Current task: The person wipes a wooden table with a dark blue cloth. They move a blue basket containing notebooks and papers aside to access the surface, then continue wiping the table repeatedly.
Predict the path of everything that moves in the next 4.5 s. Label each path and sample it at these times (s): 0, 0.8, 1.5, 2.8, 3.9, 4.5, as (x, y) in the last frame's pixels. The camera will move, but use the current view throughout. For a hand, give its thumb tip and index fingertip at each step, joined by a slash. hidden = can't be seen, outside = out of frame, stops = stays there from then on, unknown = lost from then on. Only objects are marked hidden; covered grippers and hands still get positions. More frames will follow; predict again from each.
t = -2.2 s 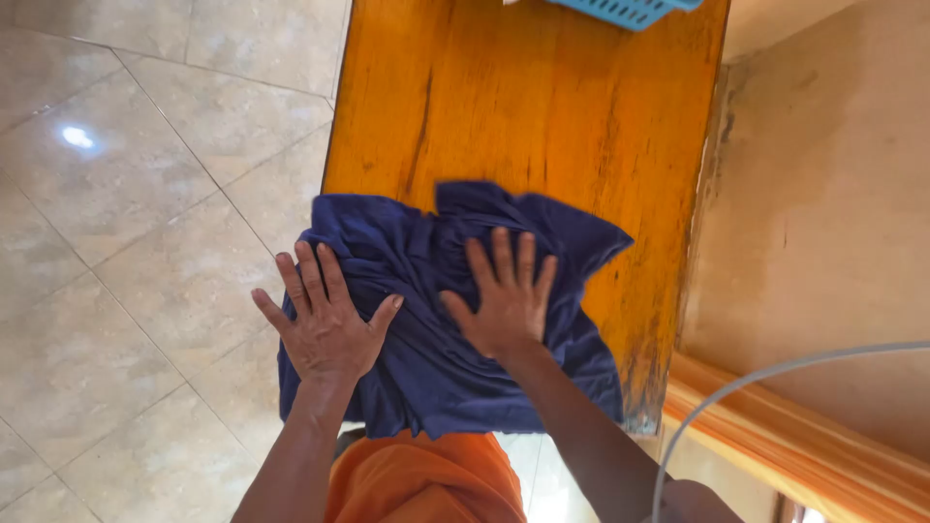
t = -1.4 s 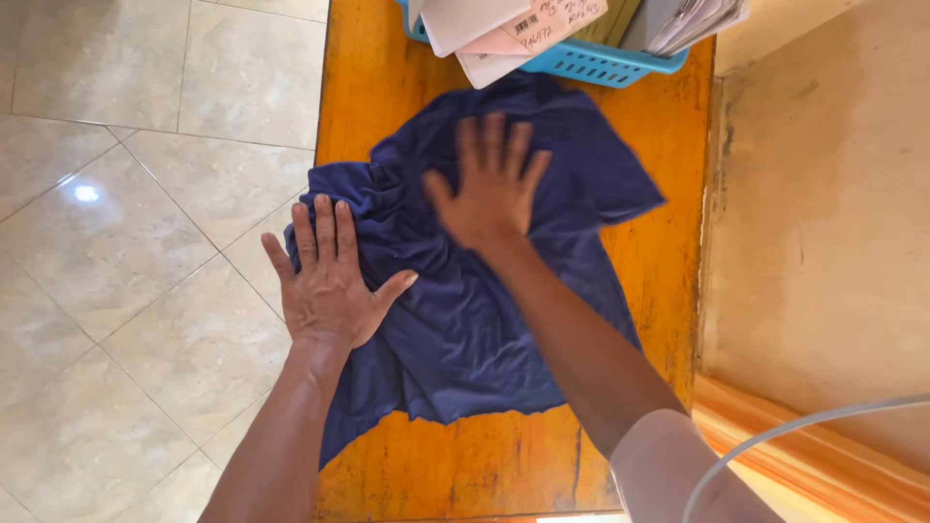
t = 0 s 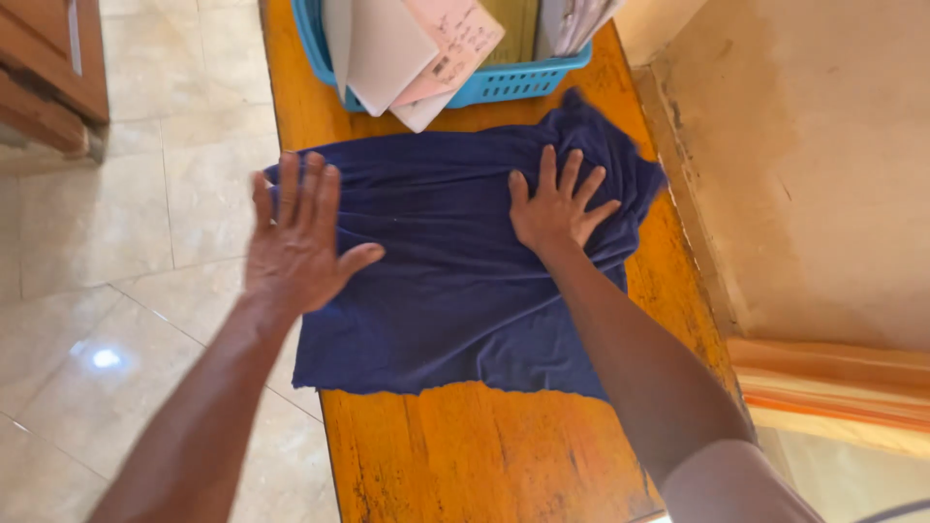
dark blue cloth: (458, 254) (433, 234) (496, 282) (461, 415) (507, 467) (515, 514)
left hand: (379, 251)/(331, 167) (373, 171)/(349, 134) (462, 297)/(408, 236) (440, 373)/(364, 325) (448, 460)/(372, 416) outside/(394, 500)
right hand: (502, 172)/(543, 144) (398, 189)/(395, 142) (526, 197)/(561, 157) (473, 293)/(508, 249) (559, 348)/(583, 308) (542, 391)/(572, 341)

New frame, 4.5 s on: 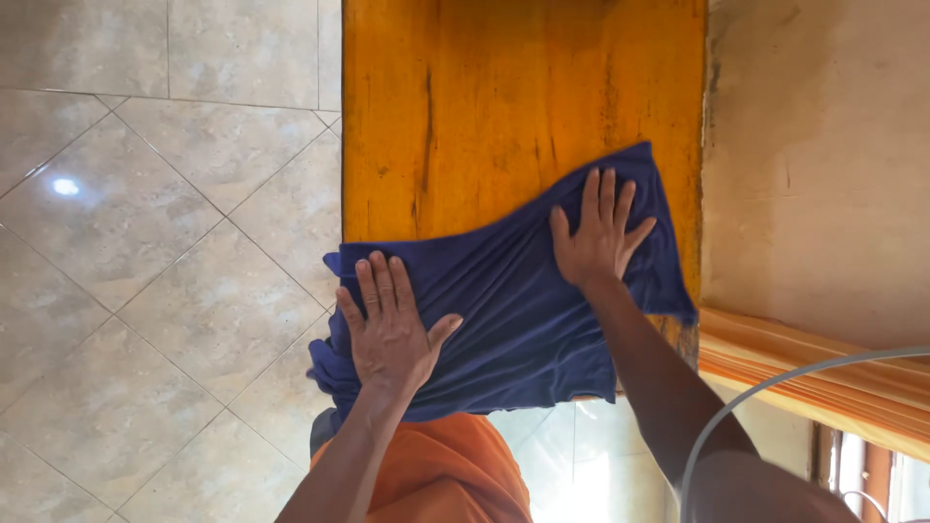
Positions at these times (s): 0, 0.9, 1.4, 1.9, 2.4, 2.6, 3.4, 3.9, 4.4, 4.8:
dark blue cloth: (501, 305) (476, 307) (504, 317) (521, 345) (484, 342) (498, 307) (475, 264) (452, 221) (434, 165) (434, 70)
left hand: (457, 315)/(392, 261) (479, 341)/(417, 288) (483, 329)/(428, 277) (485, 362)/(433, 307) (471, 345)/(419, 290) (437, 294)/(378, 246) (468, 249)/(422, 183) (441, 168)/(392, 98) (436, 71)/outside outside
right hand: (556, 210)/(599, 171) (438, 244)/(458, 194) (567, 216)/(606, 187) (591, 301)/(631, 269) (507, 333)/(530, 285) (566, 244)/(611, 209) (481, 183)/(537, 154) (435, 133)/(493, 96) (440, 62)/(501, 33) outside

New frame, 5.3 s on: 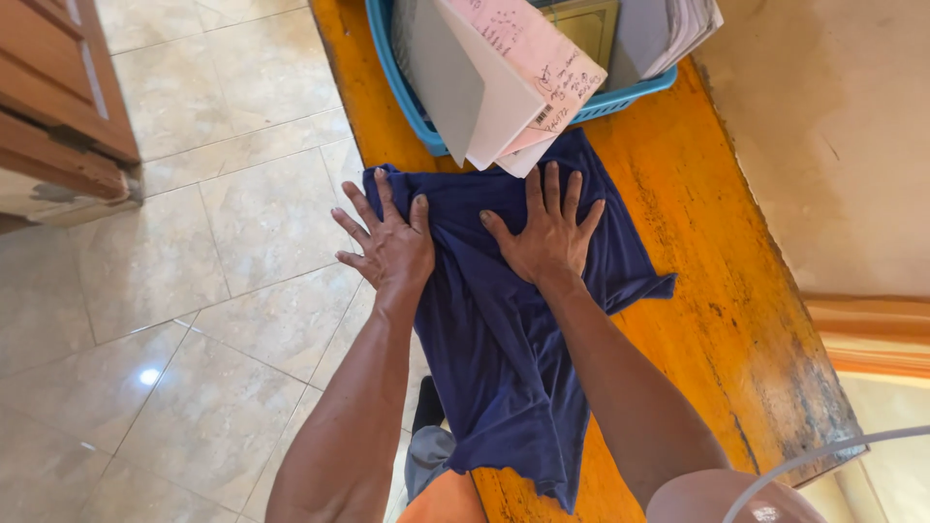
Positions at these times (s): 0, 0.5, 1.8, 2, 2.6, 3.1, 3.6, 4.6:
dark blue cloth: (509, 305) (460, 285) (345, 119) (321, 73) (354, 211) (458, 283) (511, 267) (527, 260)
bunch of pink and grey papers: (501, 84) (501, 84) (501, 84) (501, 84) (501, 84) (501, 84) (501, 84) (451, 68)
left hand: (422, 198)/(378, 172) (375, 139)/(340, 117) outside outside (307, 114)/(311, 75) (365, 254)/(404, 194) (520, 192)/(543, 132) outside
right hand: (483, 216)/(538, 168) (412, 206)/(450, 152) (266, 127)/(305, 76) (248, 102)/(287, 46) (350, 274)/(393, 217) (527, 284)/(575, 279) (579, 227)/(643, 206) (384, 87)/(441, 106)

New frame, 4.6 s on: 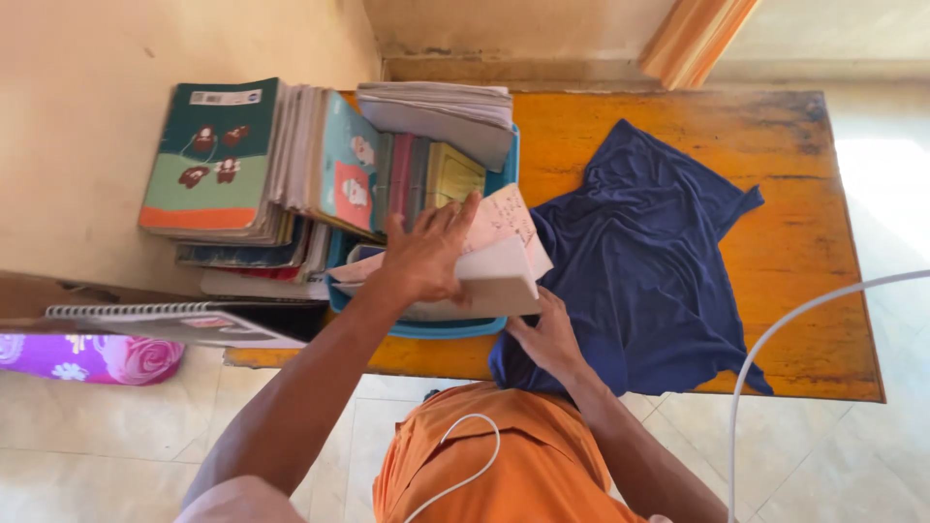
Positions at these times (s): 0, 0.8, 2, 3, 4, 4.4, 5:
bunch of pink and grey papers: (472, 264) (442, 242) (413, 294) (450, 299) (449, 309) (450, 303) (437, 303)
left hand: (464, 308)/(470, 186) (399, 279)/(386, 214) (358, 304)/(394, 265) (360, 306)/(408, 292) (408, 291)/(426, 270) (454, 319)/(447, 292) (463, 314)/(446, 305)
right hand: (500, 319)/(520, 286) (472, 266)/(478, 249) (457, 342)/(461, 252) (445, 288)/(486, 260) (511, 335)/(500, 297) (502, 327)/(514, 310) (473, 265)/(463, 260)

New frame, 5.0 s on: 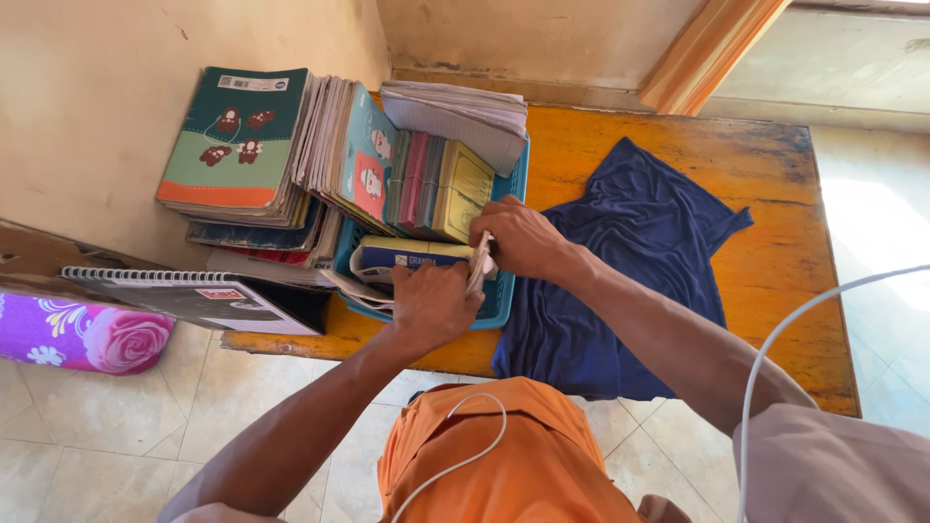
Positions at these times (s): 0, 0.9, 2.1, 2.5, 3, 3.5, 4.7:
dark blue cloth: (618, 276) (618, 276) (618, 276) (618, 276) (618, 276) (622, 264) (628, 326)
bunch of pink and grey papers: (450, 291) (413, 307) (429, 301) (423, 303) (438, 296) stops
left hand: (479, 297)/(462, 289) (517, 301)/(489, 268) (395, 310)/(398, 298) (403, 339)/(391, 288) (516, 426)/(528, 404) (602, 373)/(593, 298) (543, 389)/(570, 346)
right hand: (489, 251)/(479, 246) (536, 287)/(491, 251) (438, 322)/(443, 312) (433, 340)/(419, 302) (531, 372)/(558, 337) (575, 285)/(589, 237) (573, 356)/(602, 337)

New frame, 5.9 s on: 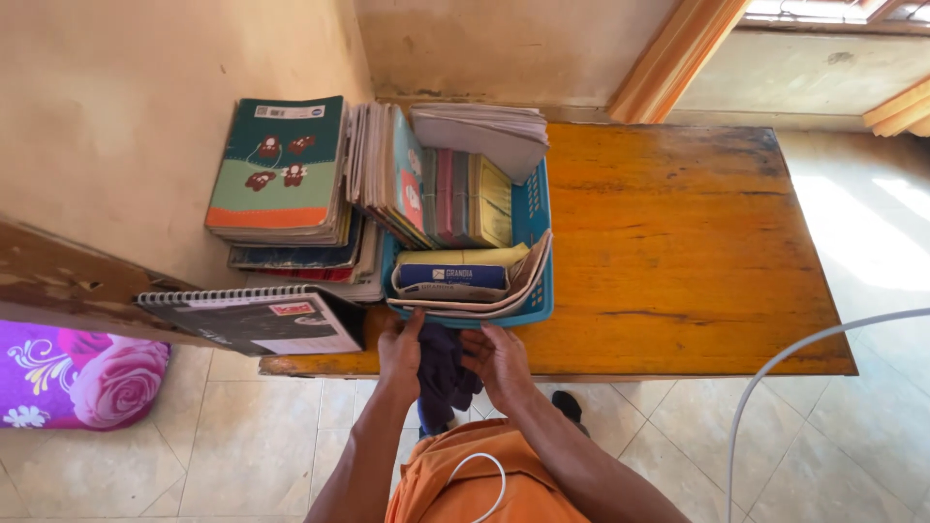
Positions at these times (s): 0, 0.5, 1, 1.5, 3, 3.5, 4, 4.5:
dark blue cloth: (443, 370) (477, 362) (508, 358) (560, 353) (769, 309) (804, 311) (805, 314) (780, 313)
blue plastic basket of notebooks: (468, 232) (486, 226) (524, 224) (583, 224) (840, 182) (866, 179) (886, 182) (877, 175)
bunch of pink and grey papers: (487, 301) (511, 296) (555, 287) (618, 286) (859, 237) (889, 232) (900, 239) (896, 235)
left hand: (420, 308)/(417, 309) (424, 305)/(428, 311) (468, 308)/(470, 315) (532, 303)/(534, 313) (760, 249)/(757, 257) (792, 249)/(788, 256) (804, 256)/(791, 263) (821, 274)/(770, 267)
right hand: (487, 320)/(474, 322) (544, 304)/(529, 310) (589, 291)/(575, 297) (648, 291)/(634, 296) (878, 257)/(855, 256) (896, 248)/(872, 250) (898, 263)/(874, 266) (769, 348)/(779, 336)

